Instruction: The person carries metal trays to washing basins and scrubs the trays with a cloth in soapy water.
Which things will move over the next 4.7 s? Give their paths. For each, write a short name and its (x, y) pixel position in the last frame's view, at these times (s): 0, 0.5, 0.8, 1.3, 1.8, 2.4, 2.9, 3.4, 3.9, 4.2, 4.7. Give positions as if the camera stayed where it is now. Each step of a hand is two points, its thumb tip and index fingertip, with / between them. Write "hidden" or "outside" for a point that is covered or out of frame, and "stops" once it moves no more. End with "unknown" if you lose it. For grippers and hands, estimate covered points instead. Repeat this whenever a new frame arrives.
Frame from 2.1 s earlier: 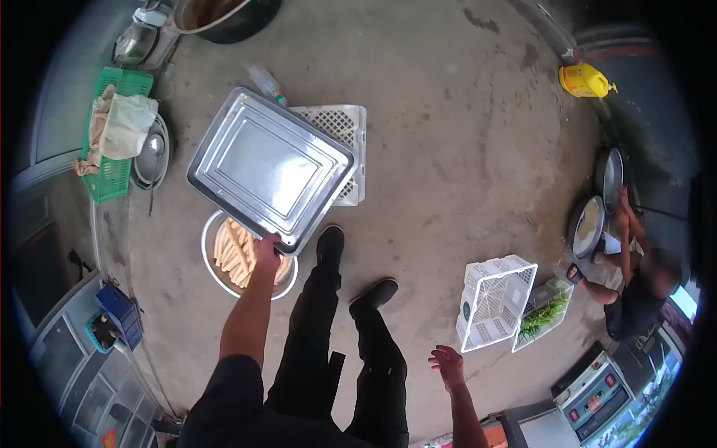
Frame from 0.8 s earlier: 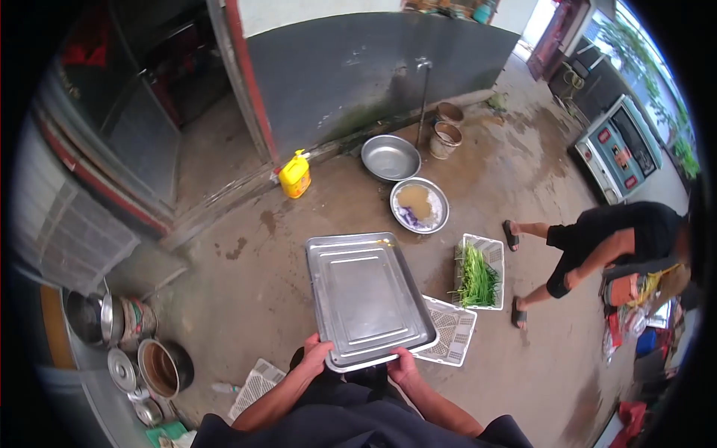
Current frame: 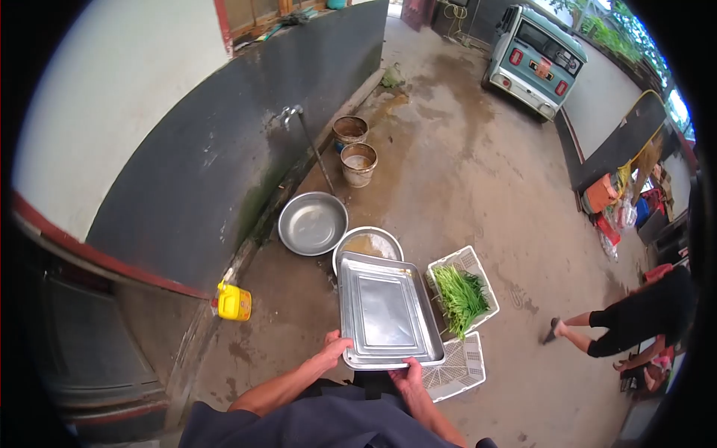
rectangular steel tray: (387, 310) (397, 210) (391, 141) (369, 147) (374, 197) (385, 335) (387, 338) (392, 336) (404, 332) (402, 331) (398, 341)
rectangular steel tray: (387, 314) (395, 200) (390, 135) (371, 144) (370, 170) (402, 314) (397, 319) (394, 318) (398, 318) (397, 321) (399, 315)
left hand: (350, 346)/(352, 337) (361, 241)/(363, 237) (367, 178)/(368, 182) (366, 185)/(370, 189) (341, 206)/(342, 208) (342, 297)/(339, 298) (336, 298)/(334, 299) (376, 265)/(375, 266) (395, 258)/(395, 258) (388, 264)/(388, 264) (395, 281)/(394, 280)
right hand: (403, 361)/(399, 354) (412, 246)/(415, 246) (390, 150)/(402, 152) (363, 156)/(375, 153) (379, 216)/(383, 221) (370, 352)/(368, 355) (368, 359)/(370, 362) (374, 360)/(377, 359) (385, 356)/(381, 362) (386, 357)/(382, 361) (386, 373)/(390, 374)

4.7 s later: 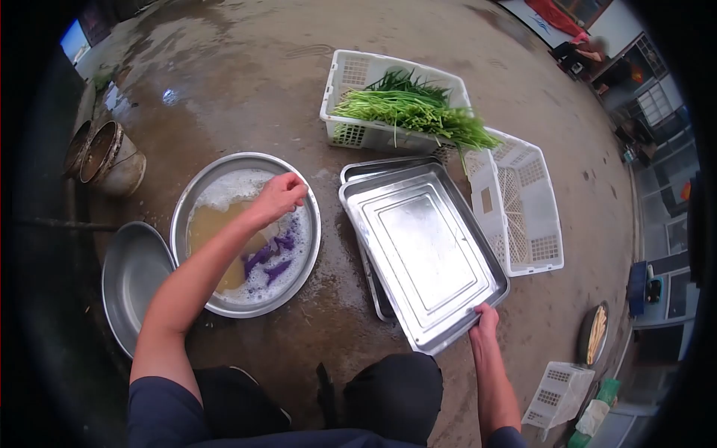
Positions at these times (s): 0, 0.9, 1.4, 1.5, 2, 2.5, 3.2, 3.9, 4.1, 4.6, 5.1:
rectangular steel tray: (423, 253) (150, 208) (161, 220) (161, 222) (164, 212) (165, 207) (165, 215) (161, 222) (157, 230) (147, 239) (147, 240)
purple cloth: (270, 255) (270, 255) (268, 254) (271, 241) (181, 231) (236, 214) (236, 191) (166, 210) (230, 231) (174, 283) (215, 262)
left hand: (305, 191)/(304, 192) (81, 197)/(85, 177) (121, 195)/(124, 165) (122, 197)/(125, 169) (120, 189)/(121, 175) (127, 191)/(123, 171) (118, 203)/(114, 187) (118, 209)/(116, 191) (115, 215)/(113, 193) (112, 226)/(111, 200) (114, 228)/(109, 199)
right hand: (475, 306)/(477, 298) (272, 195)/(279, 196) (270, 243)/(271, 239) (269, 222)/(268, 221) (159, 238)/(167, 233) (228, 200)/(230, 199) (230, 206)/(233, 206) (152, 214)/(155, 210) (222, 224)/(225, 221) (166, 279)/(174, 280) (214, 284)/(222, 280)

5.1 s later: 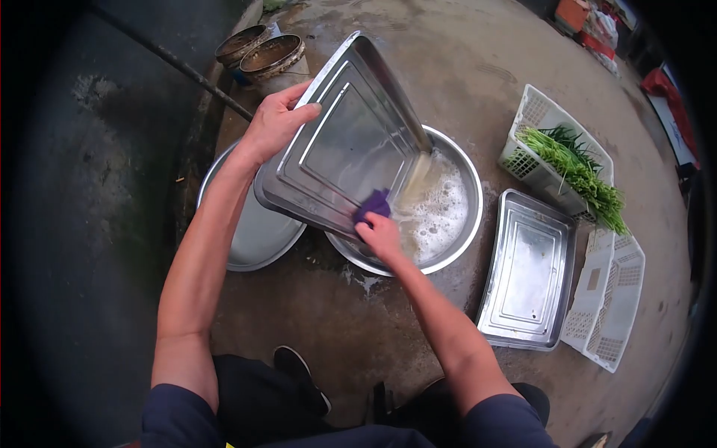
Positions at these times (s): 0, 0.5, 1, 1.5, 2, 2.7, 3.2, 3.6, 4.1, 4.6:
rectangular steel tray: (344, 143) (350, 142) (351, 136) (357, 137) (361, 134) (359, 140) (350, 139) (348, 141) (343, 147) (356, 142)
purple cloth: (373, 206) (354, 208) (366, 199) (359, 207) (407, 125) (396, 204) (316, 197) (347, 202) (385, 239) (358, 104)
left hand: (319, 110)/(321, 84) (317, 107)/(320, 83) (321, 105)/(322, 82) (327, 101)/(326, 81) (343, 104)/(343, 80) (333, 100)/(332, 81) (324, 101)/(325, 83) (315, 102)/(313, 86) (306, 104)/(303, 90) (313, 107)/(315, 91)
right hand: (360, 224)/(366, 226) (347, 198)/(347, 206) (350, 220)/(355, 217) (360, 192)/(358, 194) (382, 134)/(385, 129) (378, 227)/(388, 225) (317, 184)/(315, 193) (332, 237)/(335, 219) (369, 236)/(368, 231) (321, 115)/(325, 106)

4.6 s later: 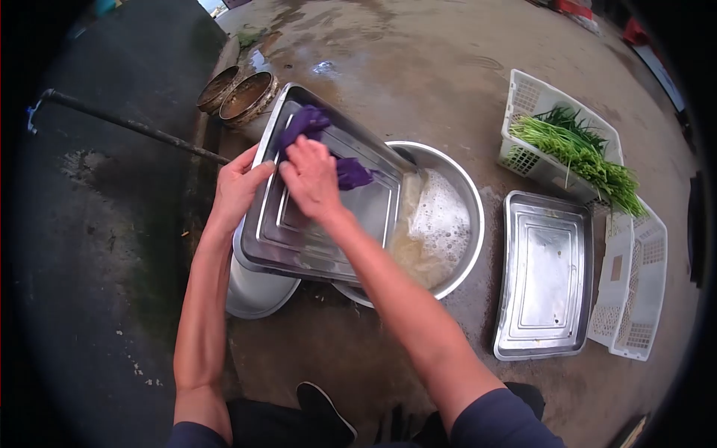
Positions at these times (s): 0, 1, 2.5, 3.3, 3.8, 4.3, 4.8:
rectangular steel tray: (325, 188) (316, 197) (320, 198) (320, 204) (325, 203) (336, 206) (334, 208)
purple cloth: (322, 146) (399, 210) (309, 182) (304, 154) (309, 205) (318, 156) (316, 149)
left hand: (271, 164)/(273, 143) (266, 168)/(270, 148) (260, 193)/(260, 168) (268, 198)/(270, 164) (272, 196)/(275, 160) (287, 197)/(289, 155) (287, 201)/(291, 156)
right hand: (286, 167)/(290, 155) (389, 244)/(396, 234) (275, 214)/(266, 199) (288, 170)/(295, 156) (301, 208)/(306, 193) (310, 175)/(314, 163) (312, 168)/(315, 151)

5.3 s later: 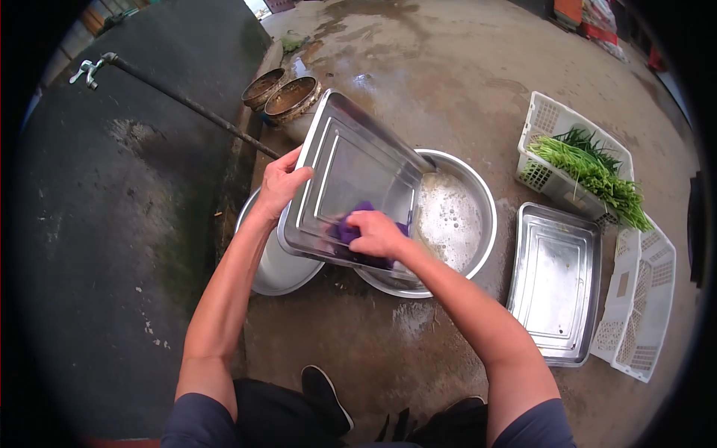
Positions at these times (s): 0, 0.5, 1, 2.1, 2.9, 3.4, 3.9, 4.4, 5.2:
rectangular steel tray: (356, 185) (354, 190) (355, 186) (352, 190) (350, 191) (355, 192) (359, 170) (366, 165) (356, 188)
purple cloth: (362, 230) (413, 237) (381, 169) (403, 261) (385, 256) (332, 248) (384, 253) (351, 252) (365, 268)
left hand: (309, 173)/(316, 147) (309, 171)/(315, 146) (312, 167)/(315, 148) (304, 168)/(306, 151) (302, 161)/(305, 150) (301, 159)/(305, 149) (268, 148)/(303, 150) (341, 199)/(345, 204) (321, 208)/(323, 214)
right hand: (355, 243)/(353, 229) (409, 215)/(411, 213) (347, 169)/(363, 145) (403, 254)/(406, 258) (391, 255)/(396, 254) (302, 249)/(312, 237) (387, 261)/(387, 257) (346, 273)/(348, 262) (322, 257)/(327, 255)

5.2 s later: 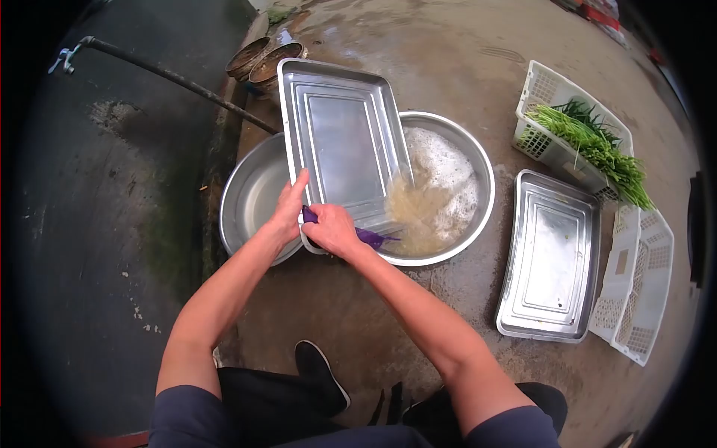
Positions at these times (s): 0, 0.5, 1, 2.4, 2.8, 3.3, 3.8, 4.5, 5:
rectangular steel tray: (345, 149) (333, 162) (346, 186) (337, 191) (369, 175) (328, 187) (331, 183) (323, 176) (325, 181)
purple cloth: (356, 234) (399, 209) (391, 176) (353, 240) (356, 214) (404, 224) (312, 231) (327, 209) (277, 183)
left hand: (307, 170)/(311, 178) (299, 211)/(310, 189) (282, 196)/(295, 181) (277, 219)/(274, 212) (329, 247)/(318, 234) (256, 221)/(255, 206) (261, 205)/(257, 195) (250, 200)/(259, 202) (271, 217)/(267, 200)
right hand: (310, 224)/(316, 222) (392, 184)/(395, 183) (378, 163)/(384, 159) (323, 249)/(319, 234) (346, 220)/(347, 210) (404, 212)/(399, 206) (300, 239)/(293, 226) (323, 218)/(324, 208) (271, 179)/(274, 166)

